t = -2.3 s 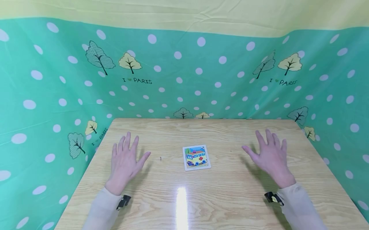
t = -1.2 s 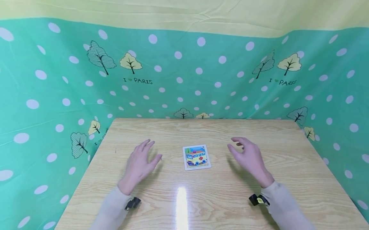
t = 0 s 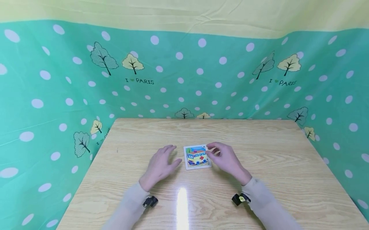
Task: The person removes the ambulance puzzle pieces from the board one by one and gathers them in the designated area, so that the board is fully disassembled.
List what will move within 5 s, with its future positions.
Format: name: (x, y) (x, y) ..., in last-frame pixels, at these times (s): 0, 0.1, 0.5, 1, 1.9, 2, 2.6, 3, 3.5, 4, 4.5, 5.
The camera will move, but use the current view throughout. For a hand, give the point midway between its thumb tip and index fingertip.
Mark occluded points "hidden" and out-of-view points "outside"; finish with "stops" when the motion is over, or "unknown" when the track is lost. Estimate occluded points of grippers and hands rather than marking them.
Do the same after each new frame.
left hand: (176, 154) (177, 154) (184, 156) (189, 157) stops
right hand: (204, 151) (203, 151) (197, 154) (195, 158) (188, 152) (188, 152) (187, 153) (188, 153) (189, 150) (190, 149) (192, 148) (197, 147)

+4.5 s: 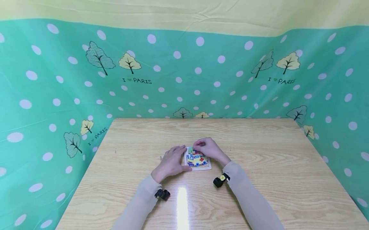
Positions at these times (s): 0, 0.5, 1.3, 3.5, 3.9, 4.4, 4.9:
green puzzle piece with tree: (190, 150) (195, 149) (206, 148) (231, 143) stops
right hand: (191, 148) (196, 147) (207, 146) (232, 140) stops

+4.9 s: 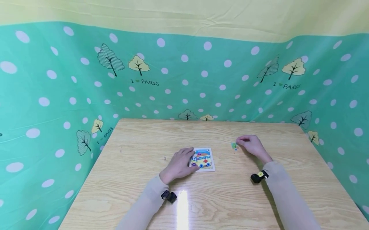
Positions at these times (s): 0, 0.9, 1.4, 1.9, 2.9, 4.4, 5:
right hand: (236, 140) (219, 144) (205, 147) (197, 149) (195, 151) (201, 148) (204, 148)

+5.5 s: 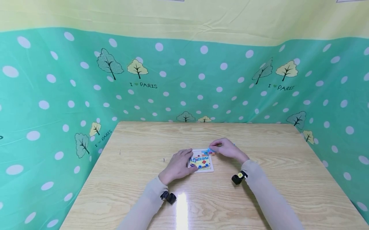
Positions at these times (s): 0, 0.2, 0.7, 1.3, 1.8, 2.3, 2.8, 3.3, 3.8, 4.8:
blue puzzle piece with red spot: (210, 151) (213, 150) (221, 148) (232, 145) (238, 144) (242, 146) (241, 146) (240, 147) (241, 146) hidden
right hand: (208, 148) (211, 148) (219, 145) (230, 141) (237, 140) (241, 142) (241, 143) (240, 143) (238, 141) (221, 146)

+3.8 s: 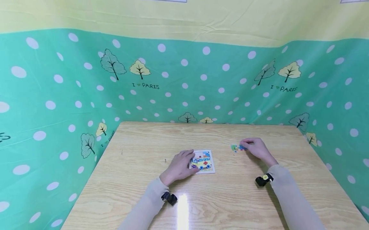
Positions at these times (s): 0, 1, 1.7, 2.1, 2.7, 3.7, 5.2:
right hand: (240, 142) (222, 147) (210, 150) (206, 150) (202, 154) (203, 153) (204, 156)

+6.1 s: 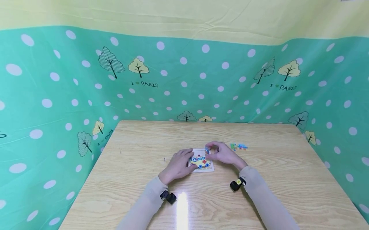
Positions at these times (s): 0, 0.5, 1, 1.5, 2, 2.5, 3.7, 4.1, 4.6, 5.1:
blue and orange corner puzzle piece: (208, 151) (212, 151) (216, 151) (221, 149) (227, 148) (233, 146) (251, 145) stops
right hand: (204, 153) (208, 153) (213, 152) (218, 151) (225, 149) (232, 148) (249, 146) (250, 147) (250, 147) (246, 146)

